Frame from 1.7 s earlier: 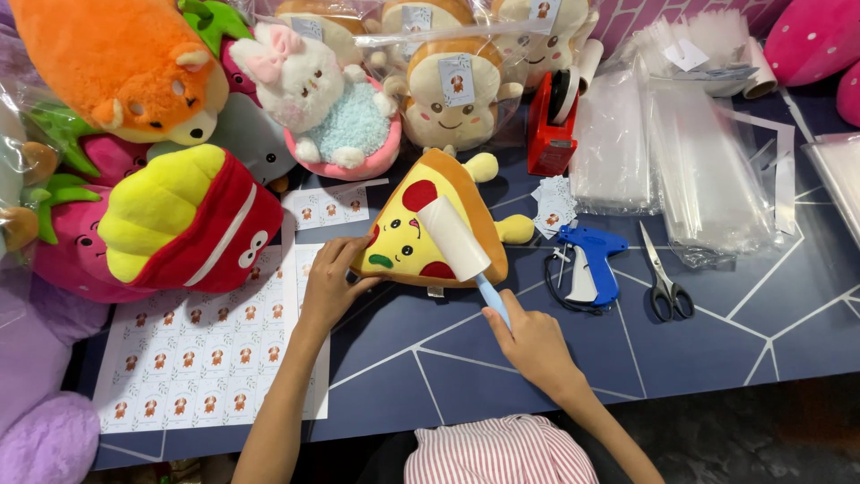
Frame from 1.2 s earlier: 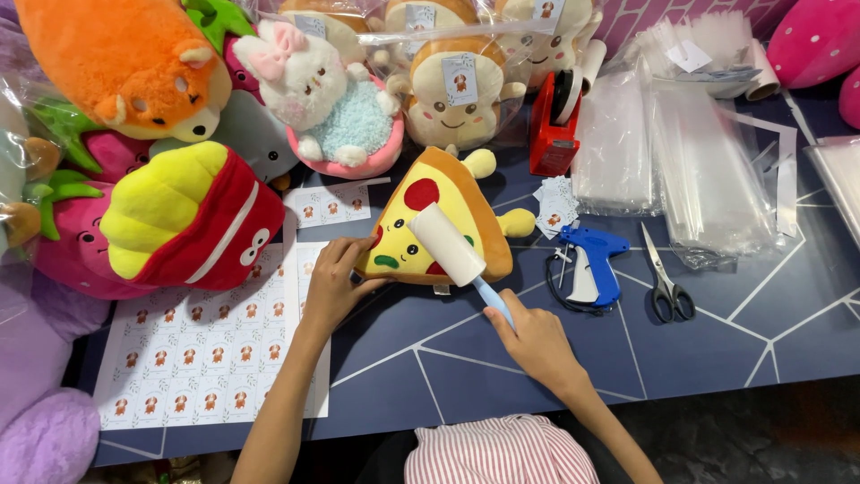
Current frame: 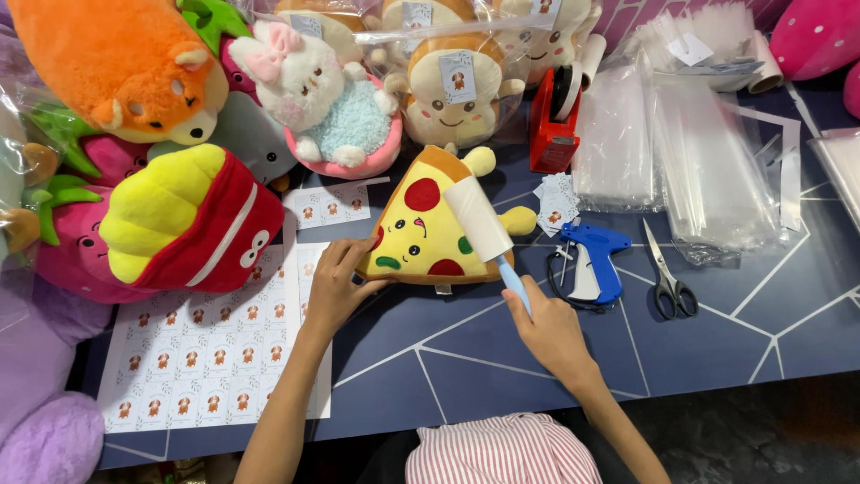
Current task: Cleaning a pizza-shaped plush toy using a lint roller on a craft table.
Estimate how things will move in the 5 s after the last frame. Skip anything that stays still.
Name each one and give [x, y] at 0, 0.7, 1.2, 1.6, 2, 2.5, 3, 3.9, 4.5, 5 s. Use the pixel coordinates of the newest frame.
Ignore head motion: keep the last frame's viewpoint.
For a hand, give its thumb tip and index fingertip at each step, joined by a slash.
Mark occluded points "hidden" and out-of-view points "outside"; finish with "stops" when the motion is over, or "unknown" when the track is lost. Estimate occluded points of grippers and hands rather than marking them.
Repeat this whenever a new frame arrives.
lint roller with blue handle: [490, 242] [519, 225] [483, 243] [509, 221] [500, 222] [510, 219] [504, 222] [477, 246] [507, 219] [507, 220]
right hand: [503, 296]/[515, 288] [528, 271]/[540, 273] [502, 289]/[513, 283] [520, 269]/[532, 267] [515, 270]/[526, 266] [520, 265]/[529, 265] [505, 273]/[516, 281] [494, 287]/[506, 288] [509, 270]/[518, 278] [510, 270]/[519, 278]

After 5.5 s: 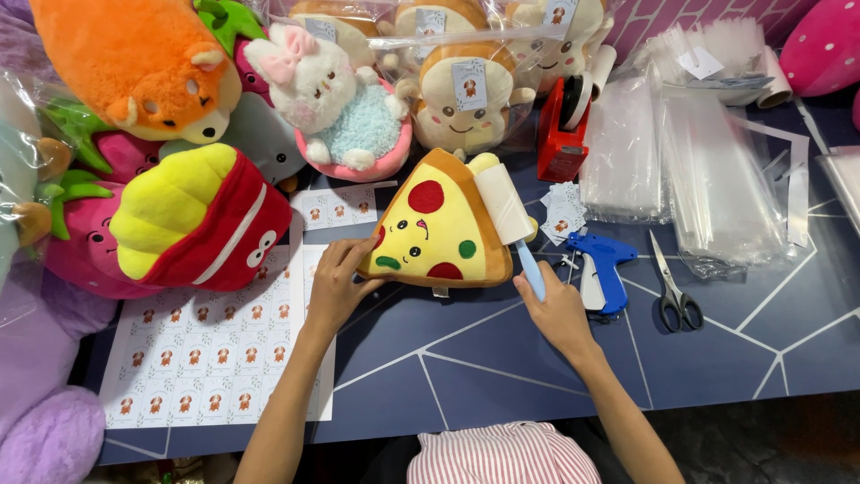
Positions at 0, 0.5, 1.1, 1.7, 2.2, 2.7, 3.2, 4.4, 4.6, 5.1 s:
lint roller with blue handle: [515, 227] [502, 232] [506, 227] [501, 225] [490, 211] [505, 206] [513, 205] [512, 205] [492, 219] [481, 228]
right hand: [515, 278]/[524, 287] [508, 283]/[515, 288] [526, 274]/[524, 270] [526, 268]/[523, 267] [517, 252]/[518, 249] [522, 251]/[524, 255] [528, 249]/[533, 256] [528, 248]/[532, 262] [516, 259]/[523, 270] [506, 270]/[517, 279]

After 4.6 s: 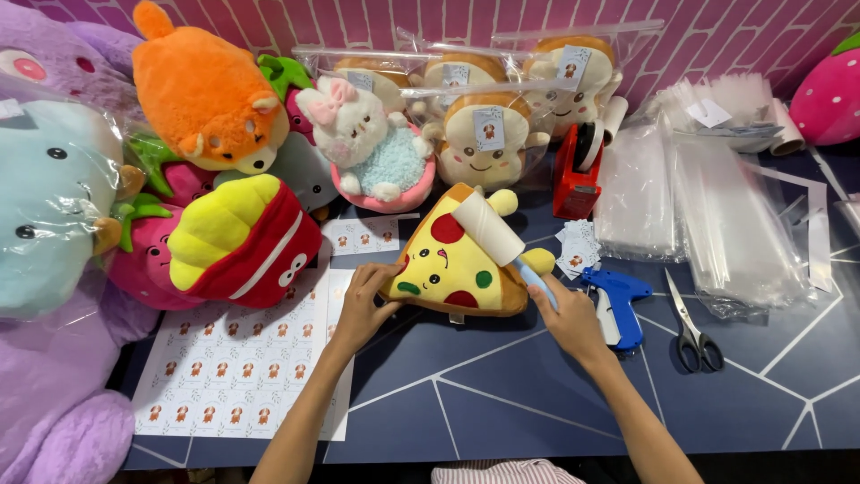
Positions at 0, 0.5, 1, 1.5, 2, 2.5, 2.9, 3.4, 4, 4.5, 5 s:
lint roller with blue handle: [507, 249] [496, 257] [499, 259] [524, 262] [535, 279] [540, 280] [535, 288] [538, 302] [548, 291] [548, 286] [537, 269]
right hand: [530, 287]/[536, 299] [520, 298]/[531, 308] [521, 307]/[530, 317] [531, 316]/[542, 315] [542, 332]/[545, 335] [540, 332]/[549, 336] [537, 340]/[549, 339] [545, 357]/[552, 364] [551, 342]/[564, 342] [552, 333]/[563, 337] [550, 315]/[557, 322]

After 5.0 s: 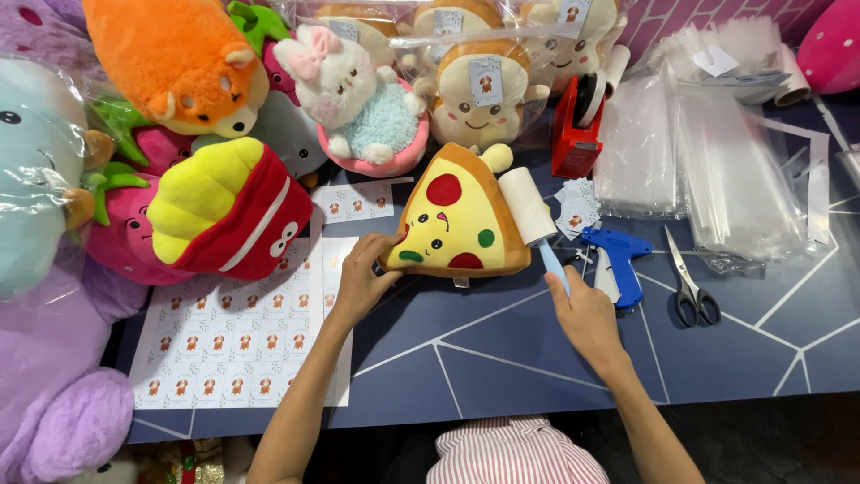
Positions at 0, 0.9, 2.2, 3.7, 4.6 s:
lint roller with blue handle: [536, 229] [529, 205] [500, 188] [511, 209] [546, 191]
left hand: [407, 269]/[403, 238] [403, 273]/[404, 241] [400, 271]/[404, 240] [409, 265]/[404, 238] [381, 232]/[399, 246]
right hand: [550, 275]/[557, 282] [541, 246]/[553, 250] [532, 217]/[547, 235] [532, 251]/[544, 262] [562, 236]/[556, 249]

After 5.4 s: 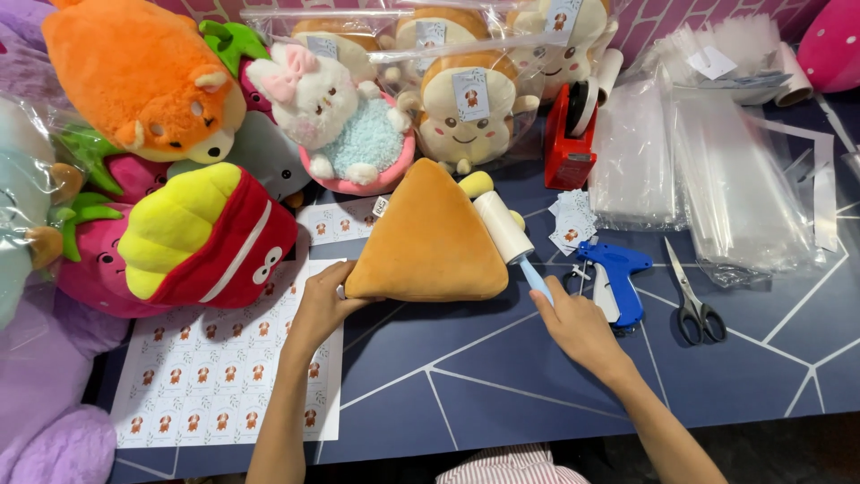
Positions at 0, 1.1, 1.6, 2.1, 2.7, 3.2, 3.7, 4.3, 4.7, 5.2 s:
pizza-shaped plush toy: [429, 242] [430, 246] [433, 242] [425, 241] [429, 245] [428, 251] [429, 252] [429, 253] [433, 266] [436, 263]
lint roller with blue handle: [515, 247] [524, 243] [522, 243] [512, 246] [520, 244] [558, 233] [523, 259] [526, 258] [534, 265] [518, 232]
left hand: [381, 299]/[369, 264] [383, 303]/[365, 262] [389, 293]/[366, 263] [380, 286]/[354, 251] [379, 298]/[361, 258] [379, 310]/[362, 271] [385, 308]/[360, 269] [386, 310]/[369, 276] stops
right hand: [533, 292]/[540, 292] [538, 291]/[550, 289] [532, 292]/[543, 291] [524, 301]/[532, 295] [532, 295]/[539, 289] [562, 288]/[571, 278] [541, 309]/[544, 297] [544, 310]/[555, 305] [556, 316]/[565, 309] [530, 279]/[543, 274]

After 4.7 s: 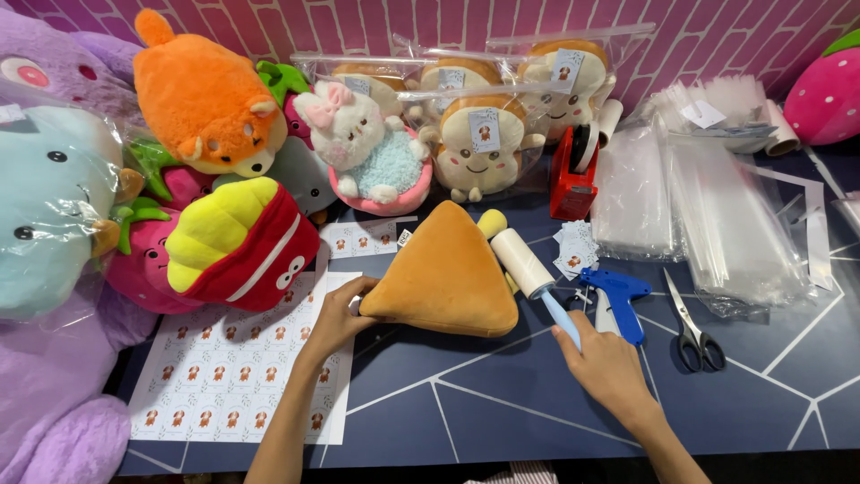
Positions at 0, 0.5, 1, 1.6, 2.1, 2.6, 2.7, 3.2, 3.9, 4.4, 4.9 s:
lint roller with blue handle: [537, 282] [524, 252] [515, 253] [516, 252] [525, 251] [515, 254] [524, 252] [516, 254] [554, 256] [534, 291] [550, 290]
right hand: [557, 331]/[566, 326] [534, 295]/[547, 293] [529, 298]/[541, 295] [528, 297]/[538, 298] [535, 294]/[548, 298] [526, 299]/[540, 300] [534, 295]/[548, 299] [529, 295]/[543, 300] [564, 305]/[567, 313] [543, 339]/[554, 341] [556, 338]/[567, 343]

